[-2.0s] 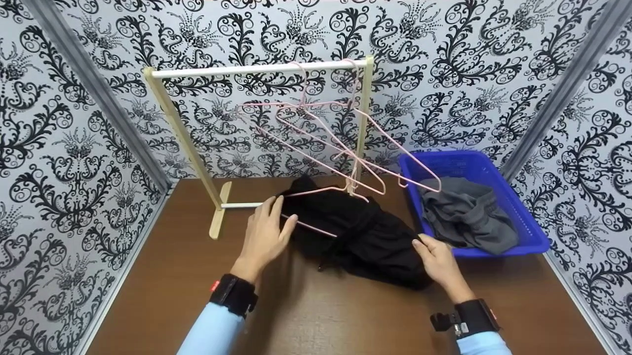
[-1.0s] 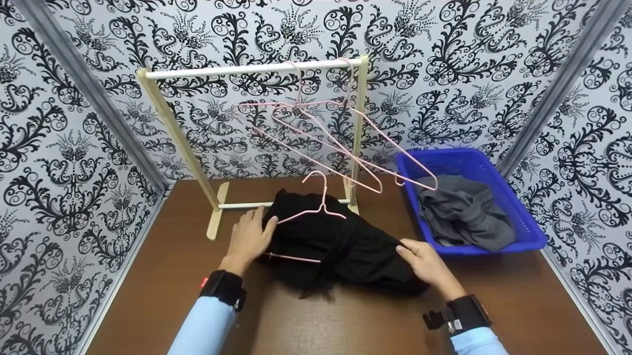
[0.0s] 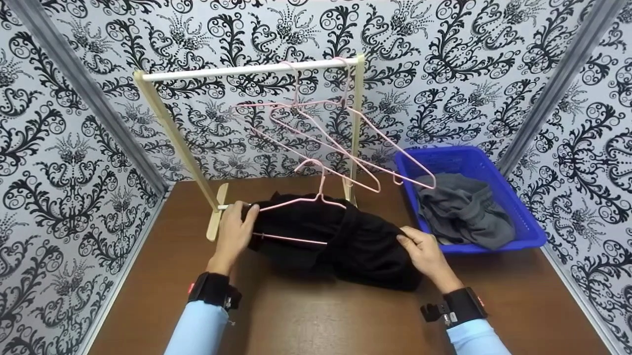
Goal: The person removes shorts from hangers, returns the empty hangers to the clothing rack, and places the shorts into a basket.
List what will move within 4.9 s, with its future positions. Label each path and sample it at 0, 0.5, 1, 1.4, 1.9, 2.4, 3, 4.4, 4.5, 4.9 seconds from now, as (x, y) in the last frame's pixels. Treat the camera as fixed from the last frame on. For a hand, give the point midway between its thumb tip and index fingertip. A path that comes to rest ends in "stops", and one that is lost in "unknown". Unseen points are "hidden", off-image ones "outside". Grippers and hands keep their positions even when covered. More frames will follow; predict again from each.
black shorts: (334, 242) (332, 238) (332, 238) (329, 243) (325, 245) (322, 248) (321, 247) (315, 245) stops
pink wire hanger: (318, 220) (323, 213) (329, 216) (332, 223) (333, 228) (329, 231) (327, 229) (324, 228) stops
left hand: (255, 210) (251, 202) (254, 201) (259, 206) (261, 209) (258, 214) (252, 213) (236, 209) stops
right hand: (398, 239) (397, 236) (396, 235) (391, 244) (389, 249) (387, 253) (388, 254) (389, 254) (388, 253) (395, 248)

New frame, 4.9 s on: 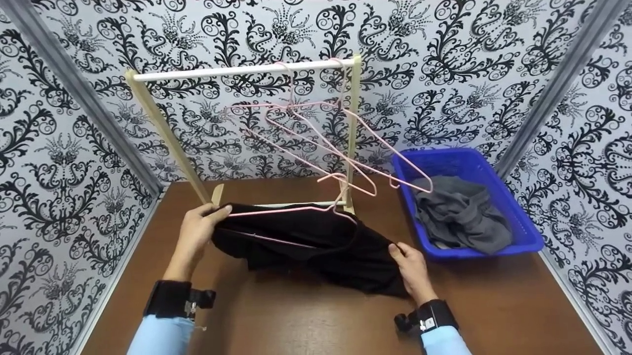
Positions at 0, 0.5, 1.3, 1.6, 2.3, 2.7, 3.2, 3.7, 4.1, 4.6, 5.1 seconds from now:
black shorts: (311, 248) (316, 246) (319, 247) (318, 247) (315, 250) (315, 249) (317, 248) (319, 248) (321, 248) stops
pink wire hanger: (321, 228) (325, 226) (326, 226) (326, 225) (323, 225) (323, 222) (324, 215) (324, 210) stops
left hand: (230, 214) (232, 210) (230, 218) (235, 220) (237, 218) (232, 215) (238, 217) (245, 218) (255, 221) (268, 226) (272, 222)
right hand: (392, 252) (399, 253) (402, 244) (403, 240) (402, 252) (398, 250) stops

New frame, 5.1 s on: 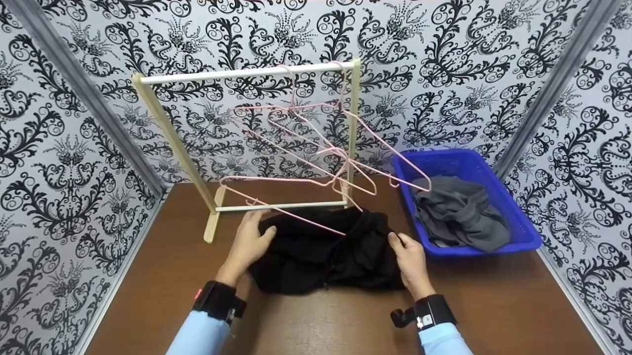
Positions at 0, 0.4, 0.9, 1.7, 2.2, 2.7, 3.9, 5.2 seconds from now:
pink wire hanger: (326, 205) (325, 206) (321, 207) (317, 213) (313, 219) (312, 219) (305, 221) (285, 210)
left hand: (274, 221) (282, 216) (281, 195) (291, 193) (294, 201) (296, 203) (288, 205) (264, 195)
right hand: (398, 245) (398, 244) (398, 244) (395, 244) (388, 236) (380, 235) (389, 234) (399, 236)

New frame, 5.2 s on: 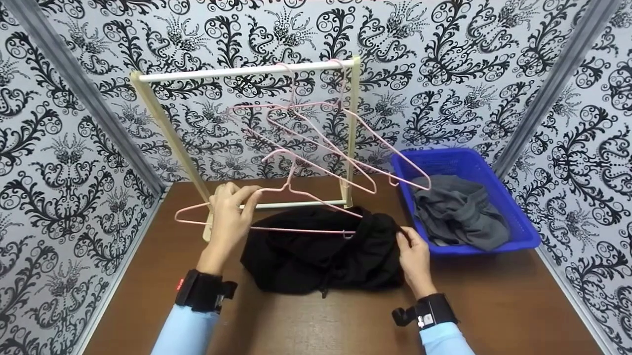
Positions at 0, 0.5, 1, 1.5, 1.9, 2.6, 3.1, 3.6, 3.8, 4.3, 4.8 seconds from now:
pink wire hanger: (284, 209) (278, 207) (276, 206) (273, 206) (273, 204) (283, 208) (296, 211) (306, 214) (306, 214) (306, 212) (309, 197)
left hand: (263, 194) (258, 193) (256, 194) (253, 193) (253, 192) (262, 193) (276, 194) (286, 196) (287, 194) (284, 195) (279, 196)

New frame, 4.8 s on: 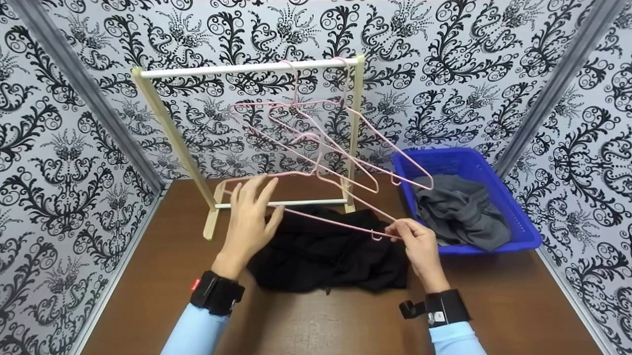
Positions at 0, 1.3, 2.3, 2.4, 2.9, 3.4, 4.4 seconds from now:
pink wire hanger: (311, 195) (308, 147) (298, 130) stops
right hand: (395, 227) (390, 195) (372, 168) (371, 168) (366, 172) (366, 176) (371, 206)

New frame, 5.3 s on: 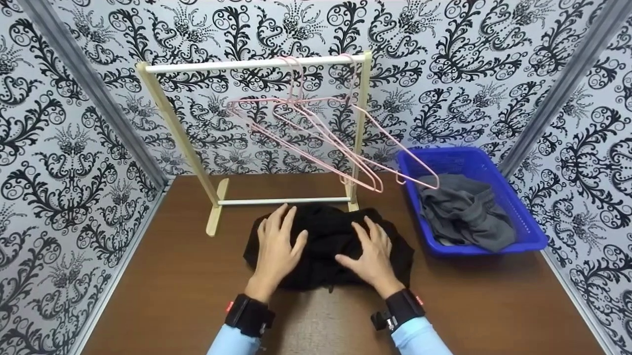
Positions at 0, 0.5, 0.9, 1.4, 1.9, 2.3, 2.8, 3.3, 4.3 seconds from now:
black shorts: (329, 247) (329, 247) (329, 247) (327, 247) (337, 246) (342, 255) (346, 255) (363, 245) (394, 237)
right hand: (347, 242) (340, 247) (336, 248) (336, 247) (346, 240) (362, 235) (382, 234) (399, 228) (435, 219)

